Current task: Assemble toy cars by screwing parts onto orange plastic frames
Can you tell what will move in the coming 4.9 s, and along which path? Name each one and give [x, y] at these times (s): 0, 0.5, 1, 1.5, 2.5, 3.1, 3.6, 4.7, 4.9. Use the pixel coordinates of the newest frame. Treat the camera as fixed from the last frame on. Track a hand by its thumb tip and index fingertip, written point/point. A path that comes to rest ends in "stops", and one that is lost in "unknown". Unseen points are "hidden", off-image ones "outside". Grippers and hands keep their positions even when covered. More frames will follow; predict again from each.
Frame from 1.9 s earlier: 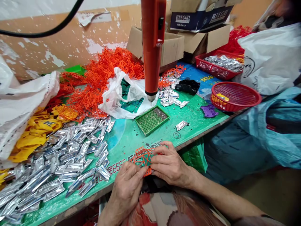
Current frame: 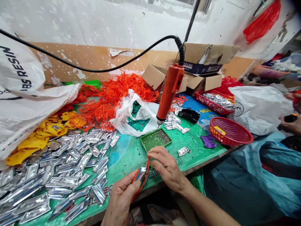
orange electric screwdriver: [170, 93] [170, 93] [170, 93] [170, 93] [170, 93] [170, 91] [170, 103] [170, 107] [170, 107]
right hand: [151, 162]/[146, 156] [154, 144]/[155, 141] [153, 142]/[156, 140] [153, 140]/[157, 137] [180, 118]/[188, 106] [161, 98]/[163, 92] [158, 109]/[163, 107] [158, 112]/[162, 111] [158, 112]/[162, 111]

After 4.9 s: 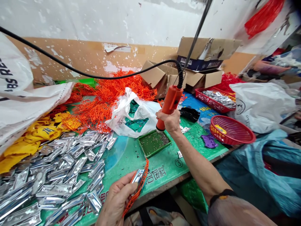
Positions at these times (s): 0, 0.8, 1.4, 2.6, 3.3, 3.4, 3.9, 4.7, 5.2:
orange plastic car frame: [140, 184] [142, 185] [141, 190] [135, 184] [135, 179] [135, 179] [135, 177] [137, 176] [136, 182]
orange electric screwdriver: [169, 107] [198, 109] [192, 120] [199, 114] [174, 107] [173, 107] [172, 108] [190, 104] [175, 123]
silver toy car side panel: [138, 177] [140, 177] [141, 179] [133, 174] [131, 171] [131, 171] [129, 169] [134, 173] [136, 177]
left hand: [141, 181]/[143, 172] [144, 184]/[148, 172] [145, 185]/[151, 174] [138, 179]/[139, 169] [135, 175]/[133, 182] [136, 175]/[133, 183] [136, 170]/[133, 177] [138, 167]/[136, 174] [140, 168]/[140, 174]
right hand: [156, 113]/[161, 111] [161, 135]/[161, 123] [147, 155]/[150, 137] [157, 139]/[159, 128] [159, 114]/[163, 114] [159, 114]/[163, 113] [158, 115]/[162, 113] [162, 128]/[164, 117] [137, 157]/[137, 138]

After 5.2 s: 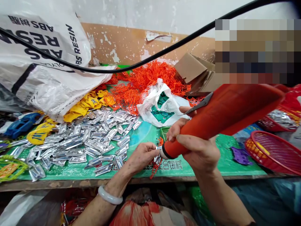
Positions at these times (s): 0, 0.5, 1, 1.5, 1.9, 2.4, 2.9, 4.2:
orange plastic car frame: [157, 161] [157, 162] [157, 162] [157, 162] [157, 161] [152, 151] [154, 159] [137, 151]
orange electric screwdriver: hidden [210, 121] [208, 121] [221, 136] hidden [235, 110] [256, 80] [241, 69]
left hand: [162, 151]/[160, 156] [162, 151]/[160, 155] [162, 150]/[160, 155] [163, 150]/[160, 156] [161, 149]/[159, 154] [147, 160]/[155, 163] [152, 143]/[151, 157] [138, 145]/[140, 144]
right hand: [177, 135]/[180, 120] [174, 136]/[177, 117] [174, 138]/[177, 130] [166, 147]/[174, 127] [174, 144]/[177, 125] [198, 117]/[202, 118] [195, 118]/[233, 101] [144, 141]/[141, 132]

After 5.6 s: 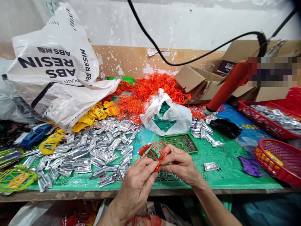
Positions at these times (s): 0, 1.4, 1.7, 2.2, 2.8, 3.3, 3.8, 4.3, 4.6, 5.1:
orange plastic car frame: [153, 154] [163, 160] [162, 161] [160, 161] [161, 163] [164, 165] [164, 165] [163, 176] [159, 175] [159, 171]
orange electric screwdriver: [228, 87] [228, 87] [228, 87] [228, 87] [228, 87] [228, 87] [228, 87] [228, 87] [228, 87] [223, 100]
silver toy car side panel: [145, 149] [159, 147] [160, 148] [159, 148] [159, 151] [160, 153] [157, 157] hidden hidden hidden
silver toy car side panel: [159, 164] [163, 172] [163, 174] [163, 174] [163, 175] [165, 177] [164, 176] [165, 172] [160, 167] [160, 164]
left hand: [155, 172]/[165, 163] [155, 176]/[155, 169] [152, 175]/[159, 177] [153, 176]/[159, 178] [155, 175]/[160, 180] [156, 175]/[163, 177] [162, 178]/[169, 180] [169, 177]/[174, 170] [164, 170]/[166, 165] [164, 165]/[164, 160]
right hand: [161, 171]/[160, 167] [170, 173]/[168, 169] [169, 174]/[168, 170] [167, 175]/[166, 172] [162, 176]/[165, 175] [163, 178]/[166, 178] [165, 176]/[165, 177] [166, 174]/[167, 168] [223, 116]/[242, 102] [194, 106]/[197, 98]

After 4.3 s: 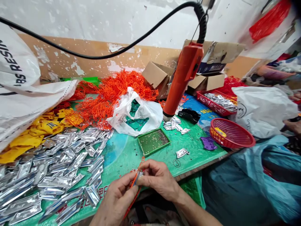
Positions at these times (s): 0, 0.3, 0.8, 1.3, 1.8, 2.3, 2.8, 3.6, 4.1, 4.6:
orange plastic car frame: [135, 183] [133, 182] [133, 178] [134, 176] [135, 175] [136, 175] [134, 174] [132, 176] [133, 176] [132, 179]
orange electric screwdriver: [182, 80] [182, 80] [169, 97] [169, 108] [169, 109] [168, 110] [179, 104] [175, 116] [176, 120] [175, 123]
silver toy car side panel: [138, 178] [134, 173] [134, 169] [135, 168] [136, 168] [137, 167] [135, 166] stops
left hand: [141, 182]/[147, 172] [137, 176]/[140, 168] [137, 170]/[139, 163] [139, 169]/[142, 164] [140, 168]/[142, 167] [140, 168]/[142, 165] [139, 167]/[140, 161] [139, 167]/[142, 162] [140, 168]/[141, 163] [138, 169]/[139, 162]
right hand: [138, 180]/[139, 173] [180, 109]/[192, 94] [156, 104]/[159, 95] [155, 113]/[158, 102] [156, 114]/[157, 108] [154, 116]/[157, 109] [161, 112]/[164, 101] [149, 135]/[151, 117] [145, 141]/[148, 124] [147, 142]/[149, 129]

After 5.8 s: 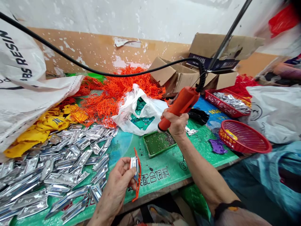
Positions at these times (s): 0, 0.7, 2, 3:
orange electric screwdriver: [178, 109] [176, 108] [188, 135] [197, 142]
silver toy car side panel: [134, 167] [133, 171] [137, 171] [137, 173]
left hand: [138, 164]/[134, 163] [137, 166]/[132, 169] [140, 165]/[138, 168] [140, 165]/[138, 170]
right hand: [163, 112]/[167, 111] [161, 113]/[165, 109] [152, 158]/[157, 133] [142, 174]/[145, 169]

